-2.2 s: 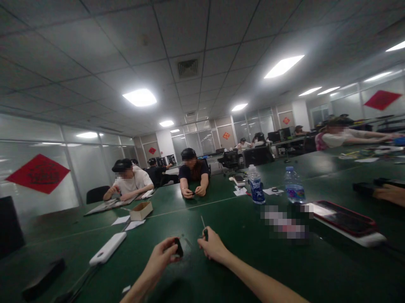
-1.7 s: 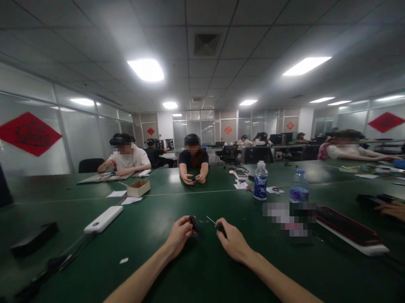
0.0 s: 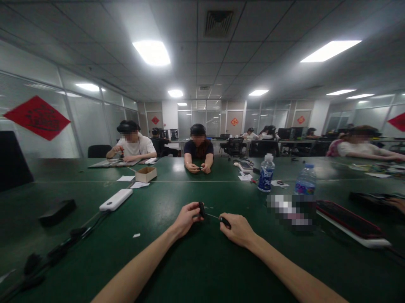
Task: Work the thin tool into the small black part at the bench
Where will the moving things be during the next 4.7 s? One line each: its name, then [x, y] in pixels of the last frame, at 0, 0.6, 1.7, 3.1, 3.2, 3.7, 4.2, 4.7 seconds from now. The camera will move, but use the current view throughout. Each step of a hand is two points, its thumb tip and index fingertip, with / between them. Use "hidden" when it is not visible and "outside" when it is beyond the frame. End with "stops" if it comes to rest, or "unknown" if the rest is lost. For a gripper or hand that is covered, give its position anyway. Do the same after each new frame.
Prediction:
left hand: [202, 209]/[204, 205] [205, 211]/[207, 206] [204, 210]/[205, 208] [204, 210]/[205, 207] [204, 210]/[205, 207] [205, 212]/[207, 208] [205, 213]/[207, 209] [208, 216]/[210, 209]
right hand: [222, 223]/[221, 224] [222, 225]/[220, 225] [218, 225]/[216, 223] [219, 228]/[217, 224] [219, 227]/[217, 224] [219, 226]/[216, 223] [221, 216]/[219, 216] [219, 219]/[217, 217]

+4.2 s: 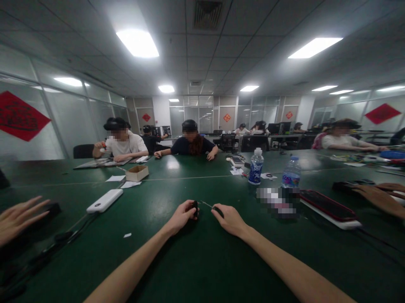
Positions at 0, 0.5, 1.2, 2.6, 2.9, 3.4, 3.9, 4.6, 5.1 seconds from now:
black-handled thin screwdriver: [214, 208] [212, 211] [214, 214] [214, 213] [213, 213] [213, 215] [212, 213] [240, 192] [274, 195]
left hand: [198, 209]/[200, 205] [200, 211]/[202, 204] [199, 211]/[201, 207] [200, 209]/[201, 211] [201, 211]/[201, 211] [199, 207]/[197, 211] stops
right hand: [212, 210]/[211, 211] [211, 214]/[209, 212] [213, 218]/[212, 218] [213, 215]/[212, 216] [213, 217]/[211, 216] [212, 218]/[210, 216] [211, 216]/[211, 215] [233, 193]/[242, 196] [264, 204]/[280, 195]

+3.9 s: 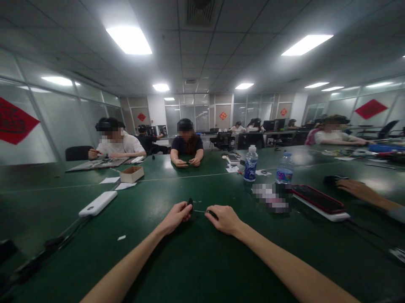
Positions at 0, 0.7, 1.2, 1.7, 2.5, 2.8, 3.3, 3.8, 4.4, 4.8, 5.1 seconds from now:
black-handled thin screwdriver: [208, 211] [235, 189] [268, 191] hidden hidden hidden hidden hidden [277, 187] stops
right hand: [206, 214]/[206, 213] [228, 191]/[237, 193] [258, 201]/[274, 191] [259, 197]/[277, 189] [258, 197]/[270, 189] [258, 198]/[269, 191] [263, 200]/[274, 190] [266, 198]/[278, 191] [269, 192]/[280, 192] stops

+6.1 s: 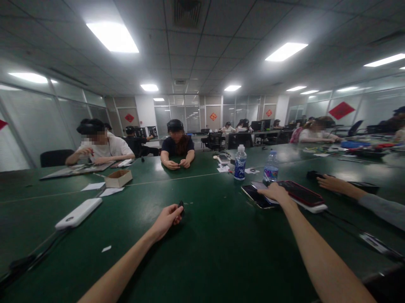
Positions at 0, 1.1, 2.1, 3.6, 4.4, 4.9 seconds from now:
black-handled thin screwdriver: [265, 184] [258, 185] [202, 218] [206, 211] [204, 218] [204, 217]
left hand: [184, 207]/[182, 214] [184, 207]/[182, 213] [187, 211]/[188, 212] [189, 214]/[191, 214] stops
right hand: [258, 190]/[270, 187] [247, 195]/[262, 187] [201, 218]/[206, 222] [204, 211]/[206, 217] [201, 219]/[205, 222] [201, 218]/[206, 222]

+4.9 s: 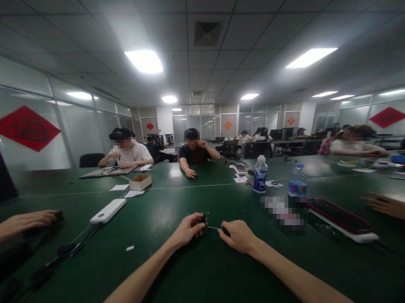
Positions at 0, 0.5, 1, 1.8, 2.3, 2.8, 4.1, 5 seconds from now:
right hand: [219, 230]/[224, 235] [221, 222]/[223, 228] [219, 229]/[223, 234] stops

